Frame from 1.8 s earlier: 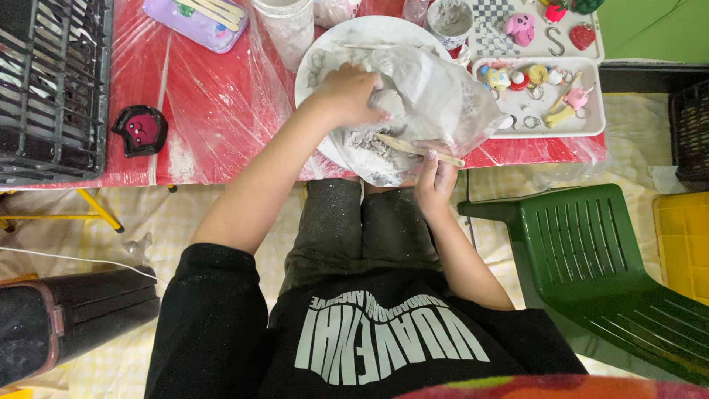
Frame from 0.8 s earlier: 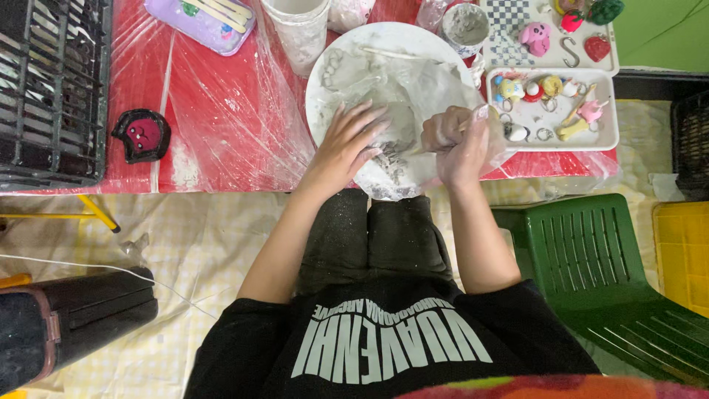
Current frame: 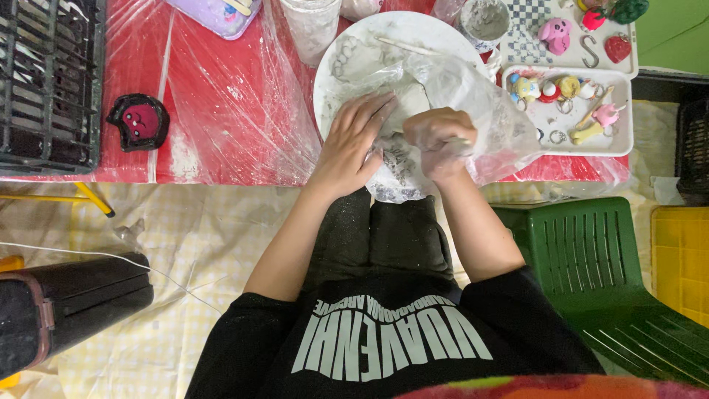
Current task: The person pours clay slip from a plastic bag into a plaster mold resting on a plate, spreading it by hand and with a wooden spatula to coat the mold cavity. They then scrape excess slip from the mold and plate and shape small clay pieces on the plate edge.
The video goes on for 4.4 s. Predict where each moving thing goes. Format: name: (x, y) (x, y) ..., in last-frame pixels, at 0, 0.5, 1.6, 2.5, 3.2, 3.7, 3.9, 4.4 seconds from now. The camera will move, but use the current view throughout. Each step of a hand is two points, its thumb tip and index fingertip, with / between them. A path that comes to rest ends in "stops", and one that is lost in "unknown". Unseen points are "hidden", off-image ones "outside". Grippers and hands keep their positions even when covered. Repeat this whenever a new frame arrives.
wooden spatula: (441, 142) (402, 110) (435, 141) (448, 128) (418, 135) (433, 126) (457, 128) (423, 156)
left hand: (380, 153)/(389, 101) (400, 152)/(384, 108) (400, 148)/(400, 101) (410, 154)/(403, 100) (405, 158)/(399, 105) (407, 149)/(400, 99) (410, 151)/(401, 100) (405, 154)/(402, 103)
right hand: (468, 153)/(438, 150) (408, 83)/(402, 111) (468, 153)/(447, 147) (513, 126)/(468, 137) (430, 130)/(415, 135) (466, 92)/(442, 114) (510, 134)/(472, 138) (416, 156)/(425, 156)

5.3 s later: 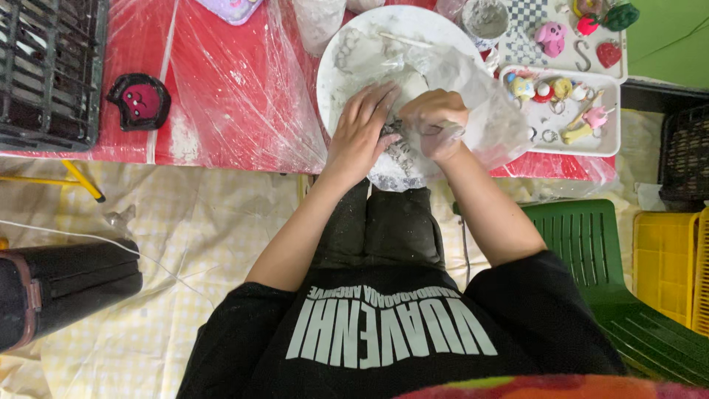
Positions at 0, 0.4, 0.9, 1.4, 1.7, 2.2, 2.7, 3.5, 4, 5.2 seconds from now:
wooden spatula: (432, 129) (406, 135) (406, 102) (431, 109) (435, 122) (426, 113) (417, 112) (406, 99) (430, 103) (457, 107)
left hand: (398, 139)/(394, 87) (395, 145)/(391, 92) (387, 136)/(384, 92) (394, 136)/(391, 84) (399, 138)/(393, 86) (400, 140)/(393, 86) (397, 139)/(393, 89) (394, 135)/(389, 87) (396, 133)/(393, 81) (392, 126)/(395, 85)
right hand: (458, 135)/(432, 135) (405, 148)/(391, 132) (417, 77)/(404, 106) (469, 86)/(441, 107) (476, 132)/(457, 137) (461, 94)/(435, 118) (441, 96)/(422, 114) (412, 73)/(405, 103) (467, 86)/(440, 102) (516, 94)/(478, 114)

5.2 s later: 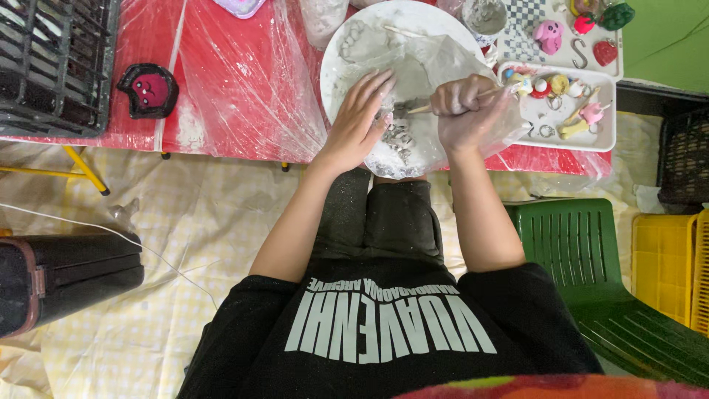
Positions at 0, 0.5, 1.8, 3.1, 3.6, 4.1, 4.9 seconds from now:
wooden spatula: (454, 100) (446, 108) (425, 111) (409, 110) (399, 134) (404, 126) (388, 137)
left hand: (390, 119)/(393, 77) (399, 135)/(393, 79) (393, 126)/(393, 81) (394, 143)/(392, 88) (392, 143)/(397, 89) (390, 143)/(395, 90) (383, 137)/(396, 90)
right hand: (513, 85)/(475, 107) (503, 91)/(466, 115) (475, 92)/(459, 121) (449, 80)/(416, 109) (400, 140)/(382, 133) (404, 123)/(396, 123) (374, 142)/(380, 139)

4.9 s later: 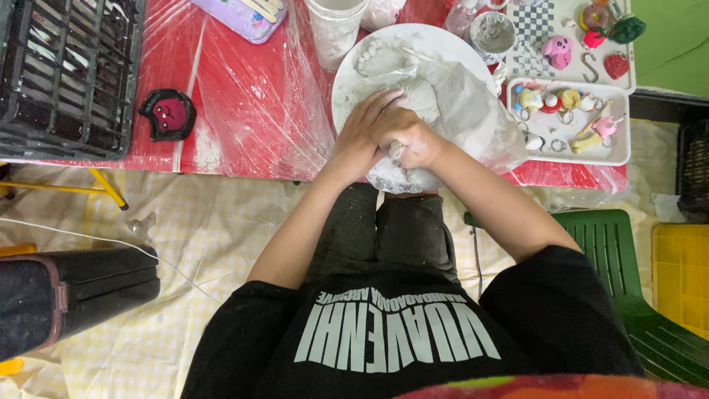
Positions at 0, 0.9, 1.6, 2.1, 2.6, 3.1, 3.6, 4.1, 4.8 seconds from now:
wooden spatula: (395, 146) (425, 141) (433, 109) (439, 125) (428, 139) (438, 177) (417, 185) (446, 185) (457, 181)
left hand: (391, 146)/(403, 101) (406, 150)/(414, 94) (407, 148)/(409, 95) (403, 131)/(412, 95) (392, 125)/(411, 93) stops
right hand: (382, 152)/(388, 149) (443, 152)/(429, 146) (458, 83)/(437, 110) (469, 117)/(446, 132) (452, 131)/(436, 146) (456, 181)/(440, 188) (419, 189)/(420, 185) (449, 193)/(450, 190) (460, 191)/(457, 186)

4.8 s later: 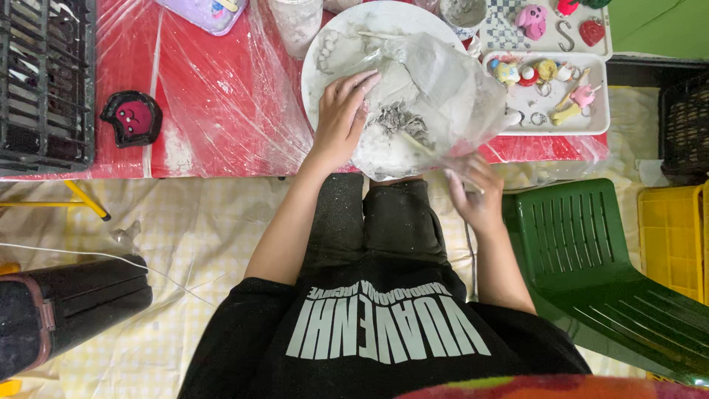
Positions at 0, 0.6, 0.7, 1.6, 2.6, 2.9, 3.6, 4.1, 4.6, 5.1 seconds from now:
wooden spatula: (439, 160) (435, 129) (428, 123) (387, 93) (370, 128) (369, 106) (374, 72) (368, 115) (353, 94) (386, 64)
clear plastic bag of gray clay: (417, 104) (412, 99) (410, 98) (414, 88) (410, 87) (412, 85) (409, 82) (401, 80) stops
left hand: (365, 106)/(378, 73) (372, 110)/(377, 72) (377, 114)/(377, 71) (376, 115)/(370, 63) (371, 107)/(370, 57) (370, 108)/(371, 60) (369, 109)/(360, 60) (364, 108)/(371, 56) (363, 103)/(361, 55) (372, 105)/(362, 56)
right hand: (442, 169)/(439, 164) (455, 126)/(437, 127) (448, 110)/(433, 114) (391, 81)/(391, 99) (360, 134)/(367, 124) (355, 108)/(355, 111) (369, 48)/(371, 78) (356, 114)/(360, 114) (336, 81)/(354, 97) (386, 46)/(390, 74)

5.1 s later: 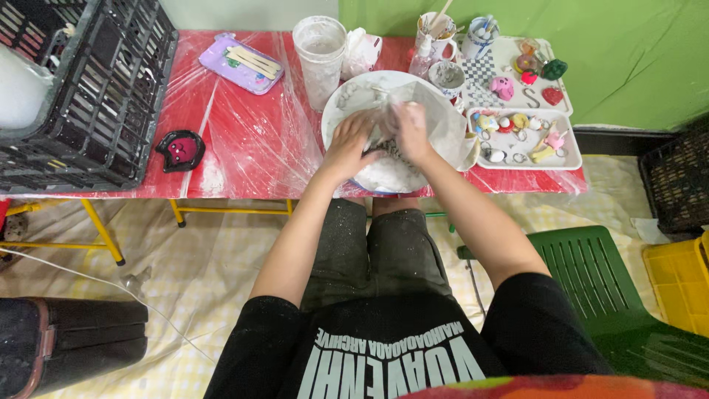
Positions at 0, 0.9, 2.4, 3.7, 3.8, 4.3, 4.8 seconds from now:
wooden spatula: (393, 116) (363, 148) (428, 119) (421, 111) (421, 113) (407, 122) (422, 149)
left hand: (381, 156)/(372, 115) (376, 143)/(377, 113) (383, 158)/(385, 118) (385, 155)/(385, 115) (387, 150)/(385, 115) (376, 129)/(383, 113) (373, 127)/(385, 112)
right hand: (393, 101)/(396, 125) (345, 147)/(363, 152) (429, 101)/(430, 126) (421, 82)/(420, 104) (428, 82)/(426, 108) (402, 111)/(411, 133) (426, 136)/(417, 141)

